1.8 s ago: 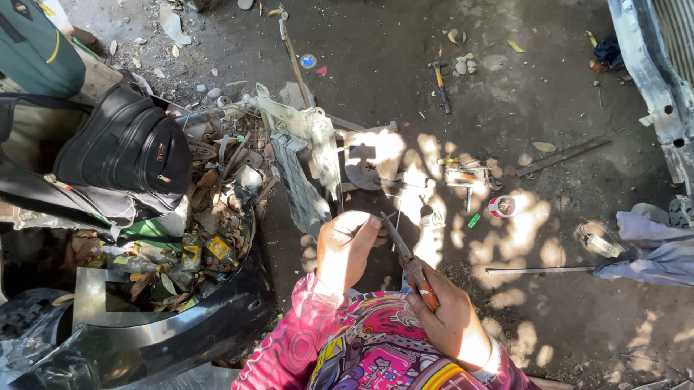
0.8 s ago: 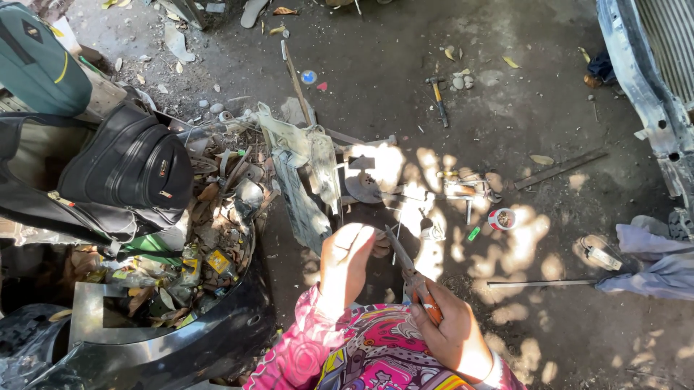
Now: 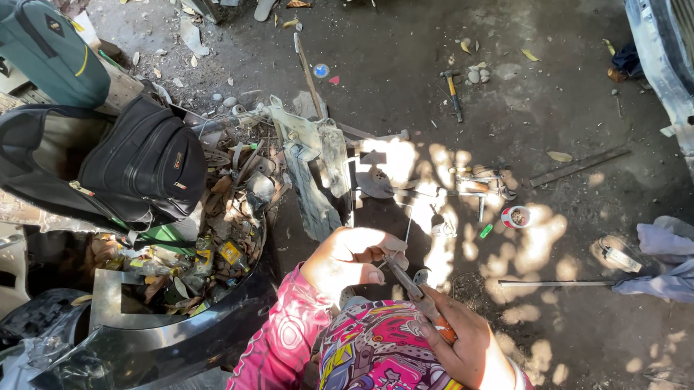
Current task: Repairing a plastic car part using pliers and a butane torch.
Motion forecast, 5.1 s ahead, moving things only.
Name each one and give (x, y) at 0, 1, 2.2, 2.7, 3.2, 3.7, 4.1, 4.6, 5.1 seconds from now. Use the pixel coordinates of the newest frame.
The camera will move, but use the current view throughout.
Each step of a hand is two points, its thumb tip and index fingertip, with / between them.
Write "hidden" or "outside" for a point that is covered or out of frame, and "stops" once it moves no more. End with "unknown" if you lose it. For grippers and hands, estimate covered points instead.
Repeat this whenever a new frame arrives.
needle-nose pliers with orange handles: (424, 302) (428, 325) (429, 333) (424, 330) (422, 324) (419, 331) (417, 335) (419, 335) (416, 329)
left hand: (380, 277)/(401, 249) (382, 311)/(409, 281) (389, 322)/(404, 299) (383, 302)/(388, 291) (377, 285)/(380, 275) (372, 295)/(395, 278) (371, 306)/(395, 283) (369, 305)/(397, 291) (363, 298)/(377, 287)
right hand: (424, 329)/(429, 288) (433, 347)/(429, 311) (438, 356)/(430, 316) (435, 357)/(427, 315) (432, 347)/(422, 310) (429, 354)/(421, 313) stops

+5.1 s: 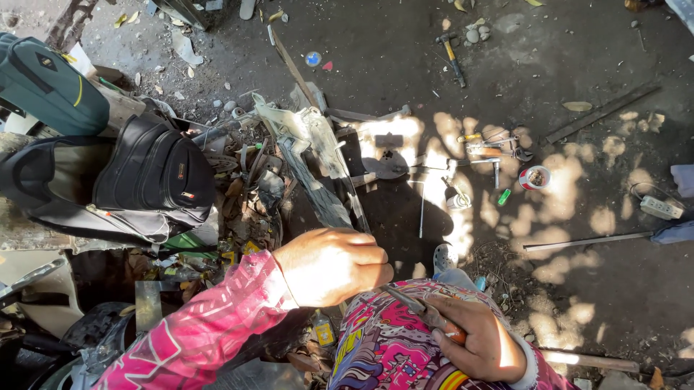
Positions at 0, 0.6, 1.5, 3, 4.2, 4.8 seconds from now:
needle-nose pliers with orange handles: (429, 314) (450, 298) (443, 275) (452, 266) (385, 197) (445, 162)
left hand: (363, 291)/(376, 279) (412, 273)/(422, 258) (410, 237)/(413, 237) (431, 280)/(445, 264) (387, 214)/(380, 200) (450, 172)/(442, 164)
right hand: (442, 338)/(429, 299) (448, 330)/(443, 320) (451, 324)/(437, 309) (454, 308)/(447, 284) (392, 243)/(399, 210) (497, 171)/(501, 173)

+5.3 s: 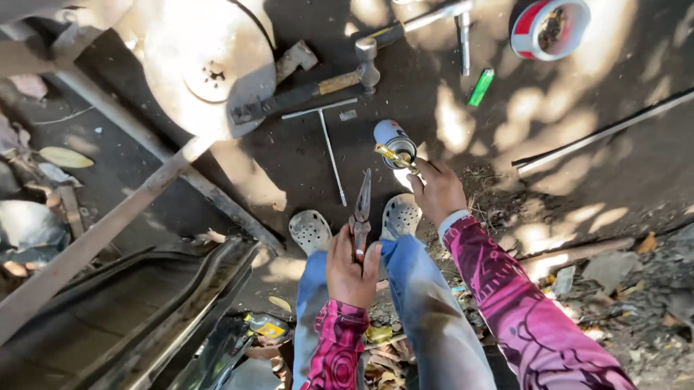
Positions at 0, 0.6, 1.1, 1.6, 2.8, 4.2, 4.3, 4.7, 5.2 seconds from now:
needle-nose pliers with orange handles: (360, 222) (356, 226) (337, 230) (341, 233) (341, 233) (345, 233) (339, 231) (337, 233) (342, 229)
green lighter: (481, 88) (481, 88) (481, 88) (481, 88) (481, 88) (486, 158) (481, 186) (359, 230) (360, 216)
butane canister with brass torch head: (395, 144) (376, 175) (373, 187) (375, 191) (377, 184) (383, 161) stops
small piece of metal wire: (365, 172) (354, 180) (345, 186) (350, 189) (347, 189) (346, 182) (341, 179) (339, 181) (348, 176)
left hand: (377, 245)/(349, 224) (366, 247)/(337, 223) (350, 251)/(325, 228) (354, 254)/(328, 230) (357, 253)/(333, 233) (357, 251)/(341, 239) (352, 249)/(340, 240) (346, 252)/(337, 246) (352, 252)/(331, 237)
right hand: (411, 177)/(417, 161) (395, 196)/(401, 185) (392, 207)/(397, 197) (394, 212)/(398, 201) (397, 213)/(401, 197) (474, 152)/(483, 150) (472, 175)/(474, 174) (367, 212)/(353, 209) (375, 204)/(350, 201)

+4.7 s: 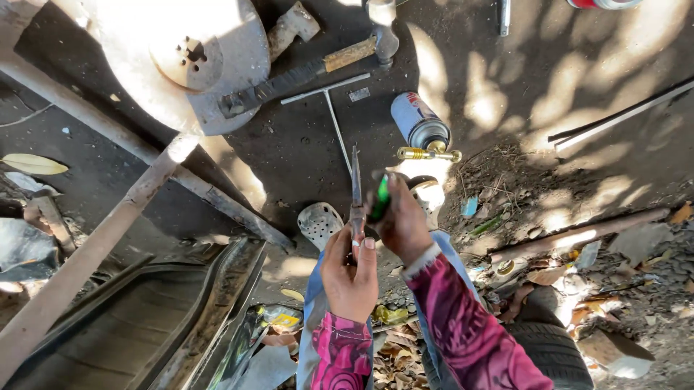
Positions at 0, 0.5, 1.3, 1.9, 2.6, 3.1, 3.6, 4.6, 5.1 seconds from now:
green lighter: (381, 198) (382, 184) (399, 236) (393, 265) (390, 251) stops
small piece of metal wire: (356, 149) (367, 143) (379, 144) (372, 145) (363, 143) stops
left hand: (368, 238)/(357, 227) (375, 238)/(350, 218) (378, 239)/(351, 216) (369, 243)/(356, 221) (365, 246)/(346, 220) stops
right hand: (390, 182)/(374, 177) (400, 172)/(370, 170) (420, 221)/(395, 213) (383, 251)/(374, 247) (385, 242)/(370, 244) stops

